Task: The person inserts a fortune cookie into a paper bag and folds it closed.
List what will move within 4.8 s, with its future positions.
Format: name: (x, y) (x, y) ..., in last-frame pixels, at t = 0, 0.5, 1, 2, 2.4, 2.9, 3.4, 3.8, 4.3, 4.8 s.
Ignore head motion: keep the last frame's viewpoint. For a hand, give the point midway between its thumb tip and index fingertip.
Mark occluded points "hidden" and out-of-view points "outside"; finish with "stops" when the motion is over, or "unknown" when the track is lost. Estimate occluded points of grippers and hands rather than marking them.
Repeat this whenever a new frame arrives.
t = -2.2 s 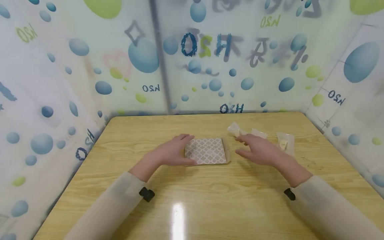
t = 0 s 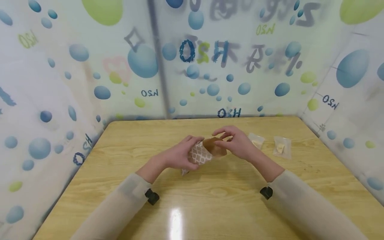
fortune cookie in clear wrapper: (282, 147) (282, 147) (282, 147) (283, 147) (281, 146) (282, 146) (255, 142) (228, 147) (222, 144) (219, 143)
right hand: (211, 141) (211, 138) (209, 152) (277, 139) (278, 145) (277, 143) (250, 137) (225, 141) (219, 138) (218, 137)

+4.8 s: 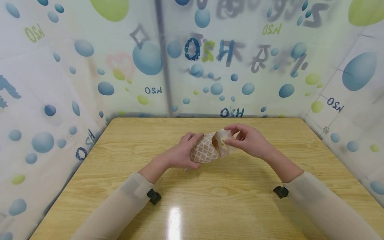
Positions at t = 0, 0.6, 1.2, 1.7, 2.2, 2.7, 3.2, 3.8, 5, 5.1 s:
fortune cookie in clear wrapper: (223, 143) (221, 142) (219, 144) (218, 146) (217, 147) (217, 147) (218, 148) (216, 147) hidden hidden
fortune cookie in clear wrapper: (260, 142) (260, 142) (260, 142) (260, 142) (260, 142) (258, 144) (257, 145) (259, 146) (236, 141) (231, 143)
right hand: (222, 137) (221, 137) (221, 139) (217, 142) (215, 143) (237, 131) (255, 138) (253, 146) (236, 140) (231, 141)

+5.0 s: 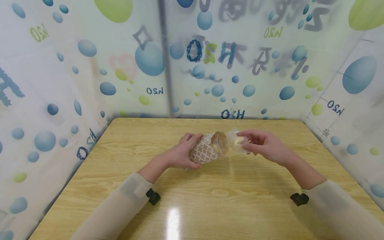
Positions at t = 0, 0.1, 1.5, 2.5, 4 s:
fortune cookie in clear wrapper: (238, 142) (233, 143) (221, 141) (218, 143) hidden
right hand: (237, 141) (232, 142) (227, 137) (218, 142) (239, 133)

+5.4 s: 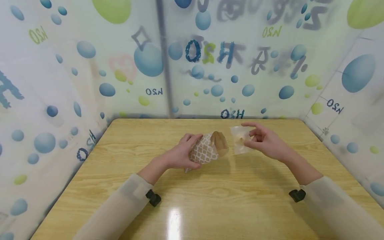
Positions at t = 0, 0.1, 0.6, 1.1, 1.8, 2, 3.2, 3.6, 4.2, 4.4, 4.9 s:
fortune cookie in clear wrapper: (241, 140) (239, 140) (224, 146) (222, 144) (219, 144) (219, 144) (216, 144) (215, 144) (214, 143) (215, 144) (211, 137)
right hand: (240, 134) (238, 136) (223, 140) (221, 139) (215, 142) (218, 140) (218, 139) (217, 142) (215, 144) (215, 144) (220, 132)

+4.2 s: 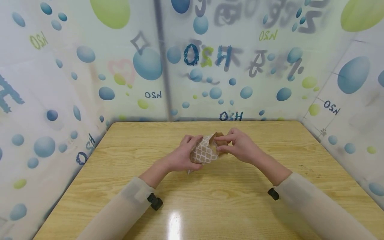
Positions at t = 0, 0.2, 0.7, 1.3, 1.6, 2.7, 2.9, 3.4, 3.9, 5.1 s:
patterned brown paper bag: (205, 151) (206, 151) (205, 145) (214, 144) (213, 150) (212, 152) (212, 153) (212, 153) (211, 154) (214, 157)
left hand: (199, 151) (200, 151) (199, 147) (206, 139) (206, 144) (204, 145) (203, 147) (204, 148) (203, 151) (206, 144)
right hand: (214, 146) (213, 146) (218, 134) (217, 139) (216, 144) (218, 145) (217, 147) (217, 150) (217, 152) (215, 145)

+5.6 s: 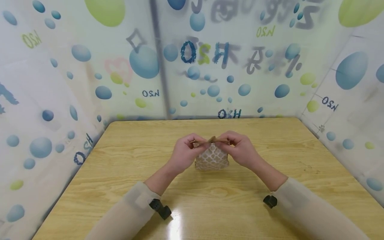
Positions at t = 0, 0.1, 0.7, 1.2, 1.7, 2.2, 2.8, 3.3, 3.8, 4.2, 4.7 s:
patterned brown paper bag: (212, 155) (210, 156) (211, 158) (210, 155) (213, 157) (212, 160) (211, 160) (212, 163) (212, 163) (213, 166) (213, 168)

